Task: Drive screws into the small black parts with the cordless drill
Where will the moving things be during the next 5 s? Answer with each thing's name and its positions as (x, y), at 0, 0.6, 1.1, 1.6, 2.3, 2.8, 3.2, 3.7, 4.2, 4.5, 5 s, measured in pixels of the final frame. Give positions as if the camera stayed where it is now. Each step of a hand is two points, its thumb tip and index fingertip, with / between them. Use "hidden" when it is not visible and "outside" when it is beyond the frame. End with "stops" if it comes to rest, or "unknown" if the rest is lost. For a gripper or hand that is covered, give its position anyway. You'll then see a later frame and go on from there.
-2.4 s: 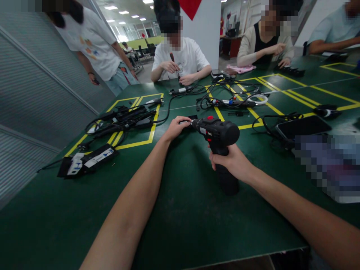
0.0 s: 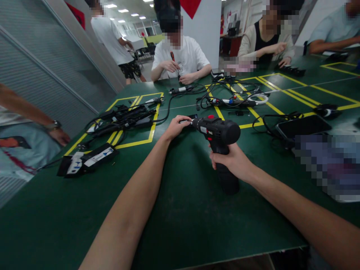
right hand: (211, 158)/(213, 157) (212, 158)/(212, 157) (211, 158)/(212, 157) (212, 158)/(214, 159) (211, 158)/(211, 155) (211, 158)/(212, 156) (211, 158)/(212, 157) (211, 158)/(212, 157) (212, 158)/(212, 157) (210, 158)/(208, 152) (213, 155)/(211, 147)

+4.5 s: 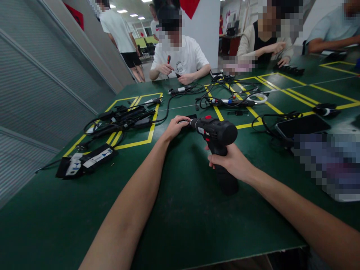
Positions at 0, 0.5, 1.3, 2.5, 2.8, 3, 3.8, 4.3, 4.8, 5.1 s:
right hand: (209, 159)/(208, 153) (212, 155)/(210, 148) (214, 153)/(211, 150) (212, 156)/(209, 150) stops

